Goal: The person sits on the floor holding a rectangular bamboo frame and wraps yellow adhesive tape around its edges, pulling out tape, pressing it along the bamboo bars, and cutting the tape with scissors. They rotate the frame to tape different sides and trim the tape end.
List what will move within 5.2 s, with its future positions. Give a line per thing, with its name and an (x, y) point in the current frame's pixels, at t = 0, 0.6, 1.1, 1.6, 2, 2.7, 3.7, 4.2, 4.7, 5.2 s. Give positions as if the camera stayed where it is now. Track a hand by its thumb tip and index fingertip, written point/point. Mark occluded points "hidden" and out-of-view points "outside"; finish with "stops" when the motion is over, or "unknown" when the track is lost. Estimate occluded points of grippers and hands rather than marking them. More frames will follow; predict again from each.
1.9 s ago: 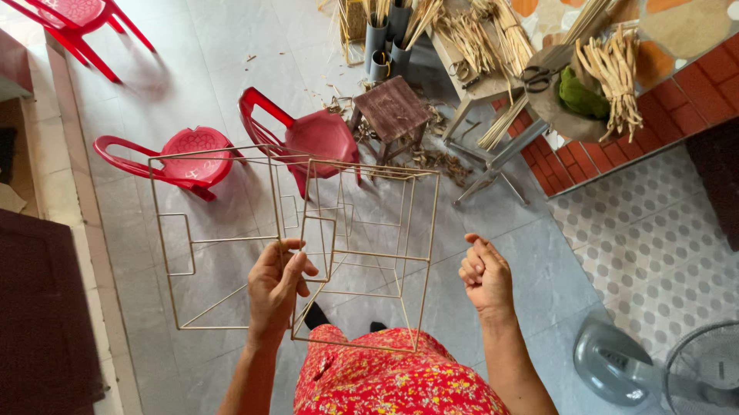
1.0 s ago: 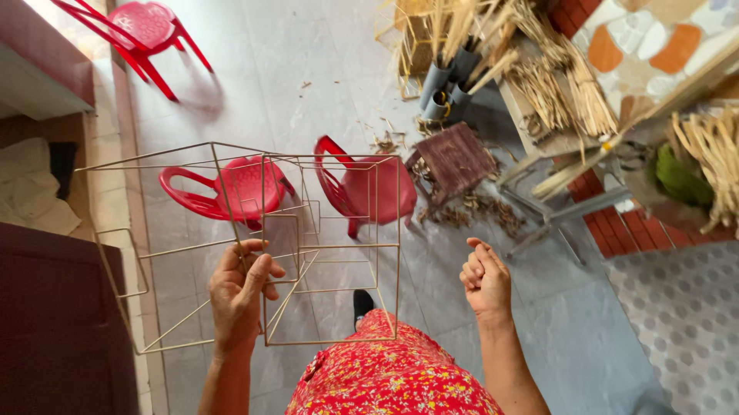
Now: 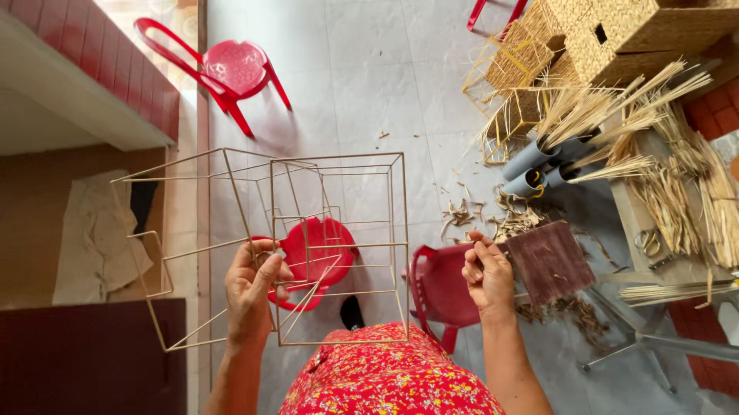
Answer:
rectangular wire basket frame: (214, 244) (220, 132) (294, 37) (323, 4) outside outside outside outside outside outside
rectangular wire basket frame: (341, 242) (332, 135) (387, 32) (385, 9) outside outside outside outside outside outside
bright red plastic chair: (225, 71) (225, 71) (225, 71) (225, 71) (225, 71) (227, 83) outside outside outside outside
left hand: (276, 255)/(274, 245) (290, 143)/(286, 134) (357, 52)/(344, 40) (367, 31)/(356, 6) outside (162, 41)/(155, 50) outside outside outside outside
right hand: (479, 245)/(474, 236) (429, 110)/(415, 117) (368, 33)/(370, 45) (358, 11)/(360, 19) outside outside outside outside outside outside

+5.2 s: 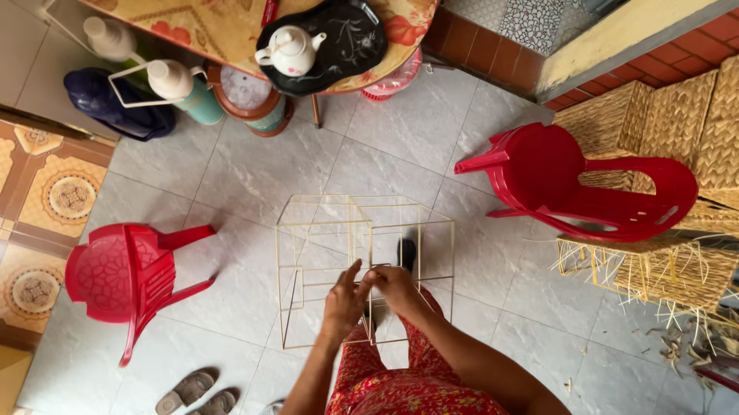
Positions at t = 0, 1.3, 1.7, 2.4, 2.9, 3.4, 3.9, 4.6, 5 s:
rectangular wire basket frame: (326, 267) (336, 189) (345, 176) (401, 160) (476, 205) (626, 287) outside outside outside
rectangular wire basket frame: (398, 271) (395, 174) (413, 171) (447, 203) (519, 214) (705, 267) outside outside outside
left hand: (372, 274)/(360, 260) (371, 188)/(381, 197) (387, 176)/(396, 190) (435, 178)/(438, 179) (528, 171)/(515, 182) (715, 226)/(672, 239) outside outside outside
right hand: (363, 270)/(360, 274) (441, 18)/(421, 31) (454, 100)/(444, 107) (529, 258)/(522, 249) outside/(546, 409) outside outside outside outside

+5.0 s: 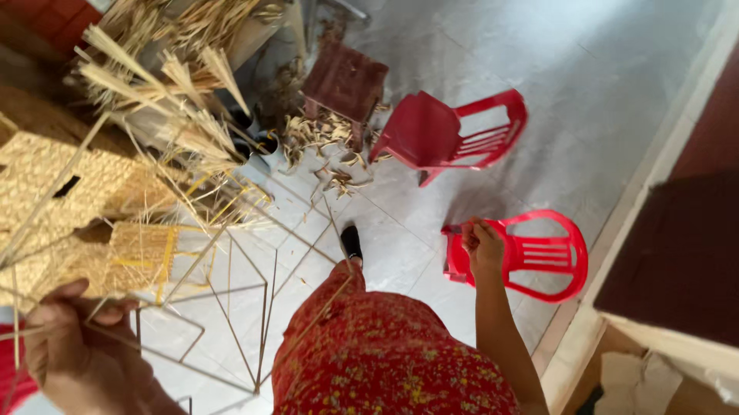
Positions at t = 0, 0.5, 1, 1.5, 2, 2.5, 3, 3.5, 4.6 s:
rectangular wire basket frame: (162, 323) (195, 305) (260, 284) (238, 219) (228, 220) (253, 243) (386, 252) (407, 270) (359, 269)
rectangular wire basket frame: (185, 242) (200, 172) (242, 131) (234, 53) (207, 16) (214, 37) (304, 86) (322, 176) (294, 189)
dark red plastic chair: (433, 133) (433, 133) (431, 142) (440, 146) (522, 116) (460, 108) (400, 100) stops
left hand: (51, 319)/(80, 311) (85, 174)/(104, 171) (165, 155)/(183, 153) (140, 29)/(149, 27) outside (146, 56)/(180, 51) (317, 129)/(319, 119) (319, 200)/(322, 201) (293, 211)/(300, 213)
right hand: (474, 217)/(469, 209) (482, 136)/(488, 127) (491, 116)/(498, 121) (503, 116)/(506, 125) (465, 45)/(459, 45) outside outside/(409, 6) (433, 7)/(444, 7) (402, 98)/(382, 110)

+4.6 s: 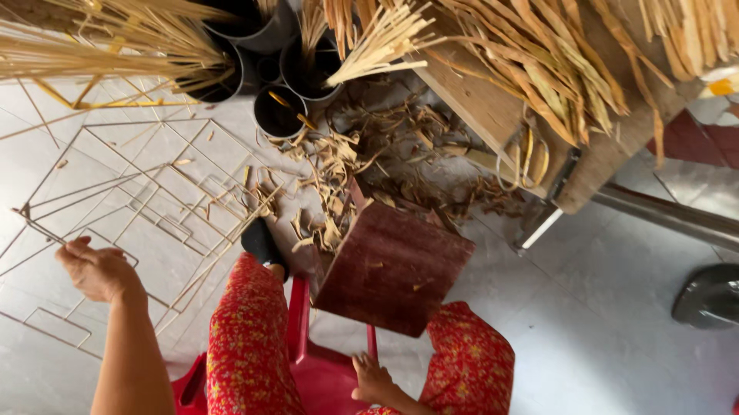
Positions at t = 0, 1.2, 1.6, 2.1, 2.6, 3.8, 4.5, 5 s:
rectangular wire basket frame: (98, 265) (90, 222) (111, 199) stops
rectangular wire basket frame: (156, 196) (173, 169) stops
small brown wooden stool: (393, 269) (393, 269) (387, 241) (374, 204) (374, 215) (393, 209) stops
left hand: (49, 227)/(76, 228) (98, 237)/(0, 243) (183, 314)/(171, 298) (268, 363)/(251, 358) (256, 411)/(247, 411) (402, 233)/(402, 230) (398, 214)/(397, 211) (394, 212)/(393, 207)
right hand: (343, 394)/(341, 335) (436, 292)/(447, 277) (419, 262)/(441, 245) (404, 245)/(446, 229) (413, 270)/(420, 252) outside outside outside

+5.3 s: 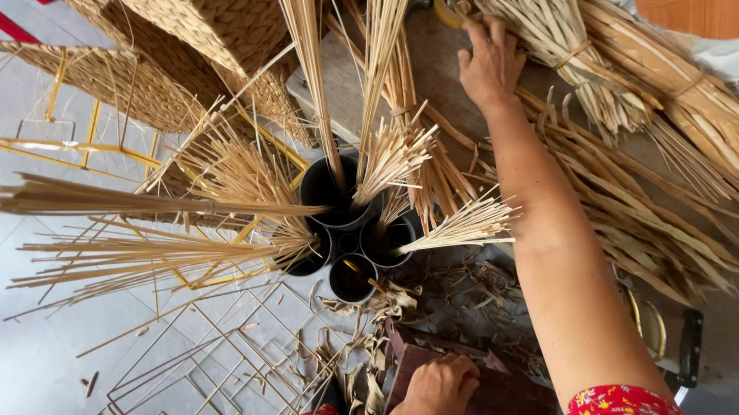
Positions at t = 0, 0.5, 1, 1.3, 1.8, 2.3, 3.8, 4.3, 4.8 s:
roll of yellow tape: (458, 12) (456, 16) outside (535, 2) outside outside hidden outside outside
left hand: (474, 384)/(470, 376) (474, 379)/(471, 372) (474, 380)/(469, 370) (481, 379)/(476, 369) (488, 392)/(486, 383) outside outside outside outside
right hand: (460, 43)/(463, 15) (452, 39)/(465, 19) outside outside outside outside outside outside outside

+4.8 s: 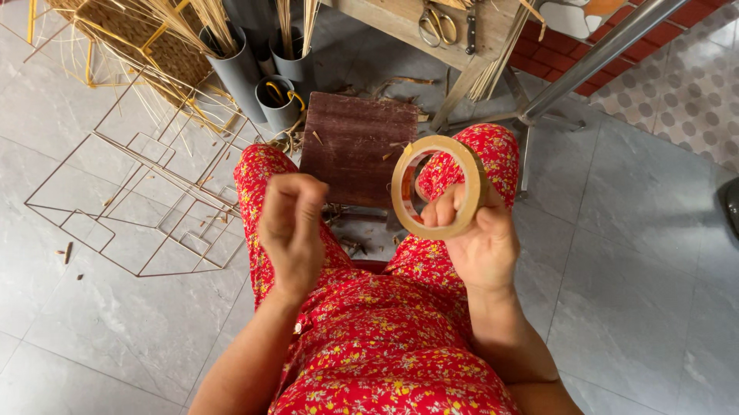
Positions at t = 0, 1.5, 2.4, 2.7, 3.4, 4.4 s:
roll of yellow tape: (439, 187) (443, 217) (396, 208) (408, 219) (398, 261) (392, 249)
left hand: (317, 187)/(315, 185) (390, 209)/(383, 208) (368, 199)/(378, 196) (384, 214)/(377, 204) (395, 232)/(387, 223) (364, 233)/(358, 229)
right hand: (488, 209)/(462, 209) (493, 193)/(481, 213) (403, 231)/(401, 193) (414, 236)/(410, 198) (424, 216)/(420, 201) (399, 225)/(395, 221)

